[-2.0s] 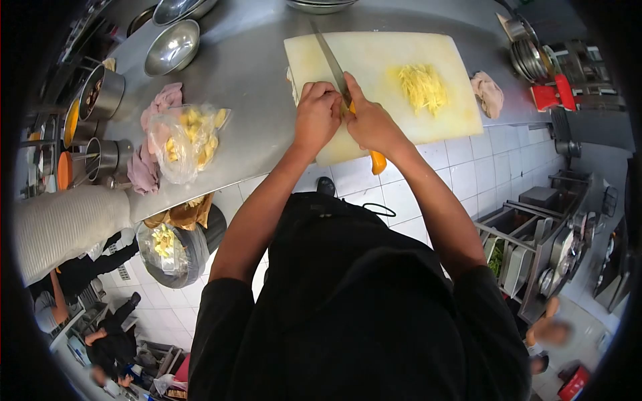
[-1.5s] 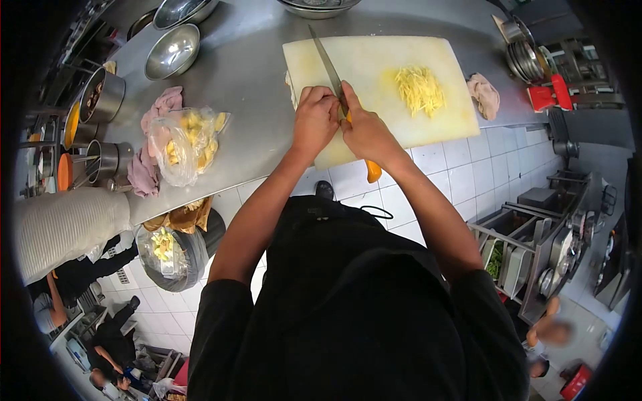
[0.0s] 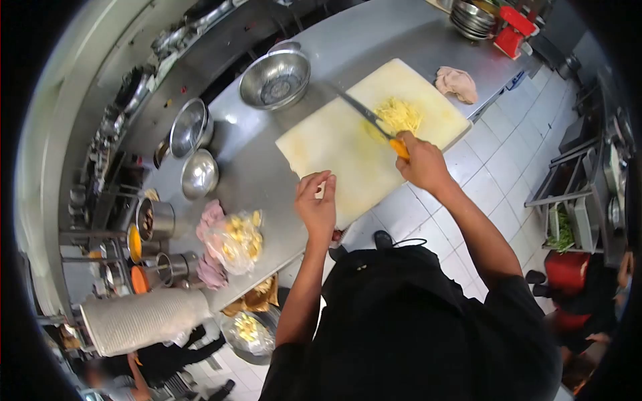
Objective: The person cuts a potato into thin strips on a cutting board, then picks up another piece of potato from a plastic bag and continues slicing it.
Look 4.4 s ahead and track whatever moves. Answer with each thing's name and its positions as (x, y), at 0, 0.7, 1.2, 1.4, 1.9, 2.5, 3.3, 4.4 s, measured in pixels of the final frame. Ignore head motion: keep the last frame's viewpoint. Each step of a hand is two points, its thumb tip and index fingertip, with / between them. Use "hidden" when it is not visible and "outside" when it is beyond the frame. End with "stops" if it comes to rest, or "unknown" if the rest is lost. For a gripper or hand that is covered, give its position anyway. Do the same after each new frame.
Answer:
knife with orange handle: (383, 128) (391, 146) (383, 144) (385, 137) (381, 141) (388, 141) (377, 153) (360, 172)
thin potato slice: hidden hidden (382, 154) (384, 147) (364, 163) hidden hidden (344, 174)
left hand: (334, 177)/(330, 174) (387, 150)/(383, 140) (380, 155)/(373, 152) (370, 166)/(365, 164) (362, 169)/(357, 174) (386, 146)/(382, 145) (350, 172)/(346, 160) (341, 179)/(338, 176)
right hand: (402, 158)/(400, 135) (418, 171)/(415, 160) (408, 172)/(410, 162) (410, 168)/(410, 157) (402, 171)/(407, 161) (407, 169)/(408, 159) (394, 180)/(390, 159) (379, 194)/(367, 166)

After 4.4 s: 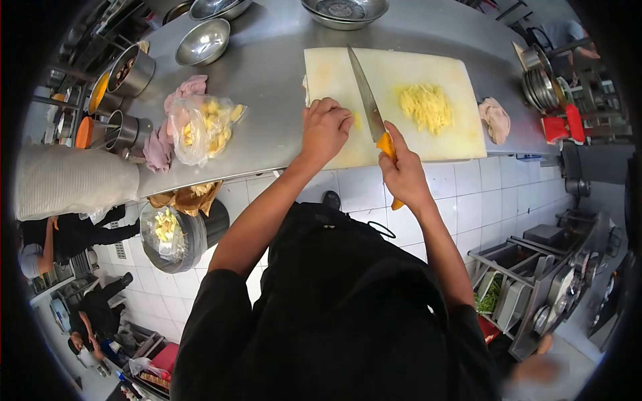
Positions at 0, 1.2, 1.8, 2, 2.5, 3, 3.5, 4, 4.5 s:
knife with orange handle: (377, 126) (366, 127) (364, 125) (360, 108) (362, 122) (363, 119) (359, 103) (357, 110) (358, 113)
right hand: (383, 158)/(387, 126) (370, 159)/(378, 124) (368, 157)/(376, 122) (365, 137)/(372, 102) (366, 154)/(373, 117) (367, 148)/(374, 113) (362, 133)/(371, 100) (360, 135)/(367, 100) (360, 144)/(370, 109)

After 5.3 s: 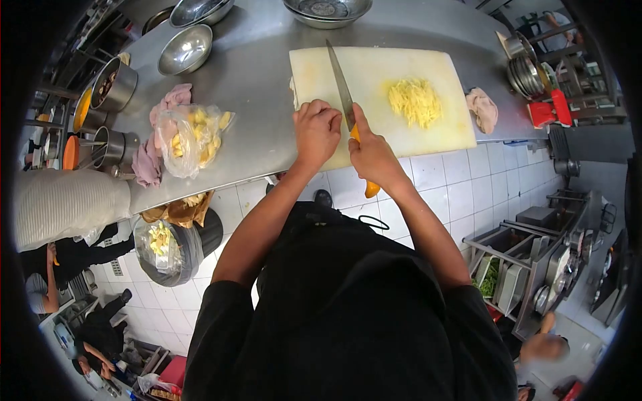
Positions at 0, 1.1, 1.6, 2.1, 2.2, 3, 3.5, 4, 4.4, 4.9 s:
knife with orange handle: (349, 114) (364, 113) (367, 124) (368, 163) (378, 170) (406, 163) (388, 150) (367, 138) (370, 141) (372, 141)
thin potato slice: hidden (375, 113) (386, 116) (396, 119) (396, 119) hidden hidden hidden hidden hidden
left hand: (337, 118)/(339, 118) (345, 119)/(342, 113) (395, 107)/(390, 105) (338, 79)/(336, 74) (319, 94)/(316, 90) (353, 170)/(357, 166) (260, 148)/(257, 133) (234, 173)/(235, 154) (187, 162)/(183, 151) (200, 157)/(195, 146)
right hand: (352, 145)/(360, 108) (380, 153)/(387, 129) (381, 161)/(388, 145) (382, 203)/(381, 175) (392, 210)/(391, 182) (415, 208)/(415, 180) (397, 196)/(400, 168) (372, 186)/(376, 155) stops

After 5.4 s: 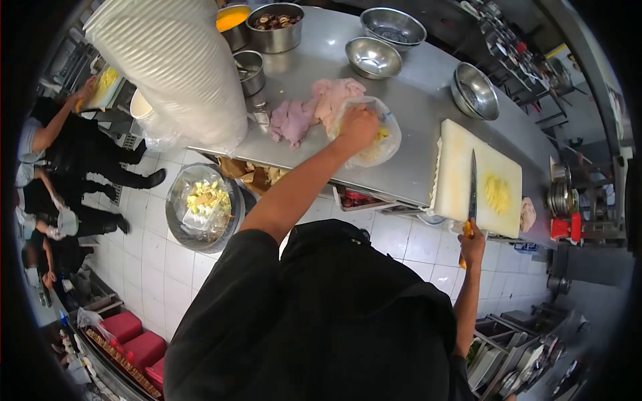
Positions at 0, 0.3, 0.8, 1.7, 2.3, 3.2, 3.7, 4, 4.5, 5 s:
knife with orange handle: (472, 209) (472, 209) (472, 209) (471, 207) (473, 210) (473, 210) (474, 211) (475, 211) (488, 217) (484, 219)
peeled potato chunk: hidden hidden (362, 107) (461, 190) (468, 196) (468, 201) (470, 197) (471, 196) stops
left hand: (372, 129)/(373, 123) (372, 124)/(374, 118) (362, 113)/(365, 101) (457, 192)/(462, 184) (462, 202)/(469, 201) (464, 206)/(473, 197) (467, 203)/(475, 192) (469, 199)/(473, 192) (470, 189)/(472, 186) (470, 188)/(471, 186)
right hand: (458, 238)/(470, 220) (459, 238)/(471, 219) (459, 238)/(472, 219) (460, 238)/(471, 219) (463, 240)/(473, 220) (462, 238)/(472, 220) (465, 238)/(474, 220) (465, 236)/(474, 221) (484, 235)/(485, 231) (482, 233)/(482, 232)

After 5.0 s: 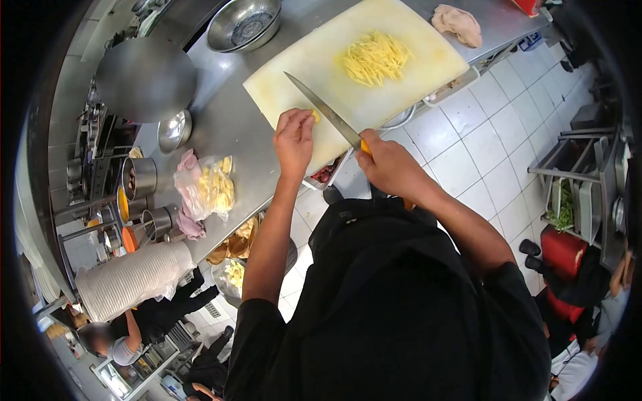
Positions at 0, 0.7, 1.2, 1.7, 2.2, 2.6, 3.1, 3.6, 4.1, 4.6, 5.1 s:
knife with orange handle: (348, 133) (337, 129) (338, 127) (331, 123) (334, 122) (333, 122) (328, 121) stops
right hand: (361, 153)/(368, 146) (346, 149)/(355, 142) (350, 150)/(359, 145) (341, 143)/(349, 137) (345, 145)/(355, 139) (344, 145)/(354, 138) (338, 142)/(347, 136) (340, 140)/(351, 135) (339, 141)/(350, 135) stops

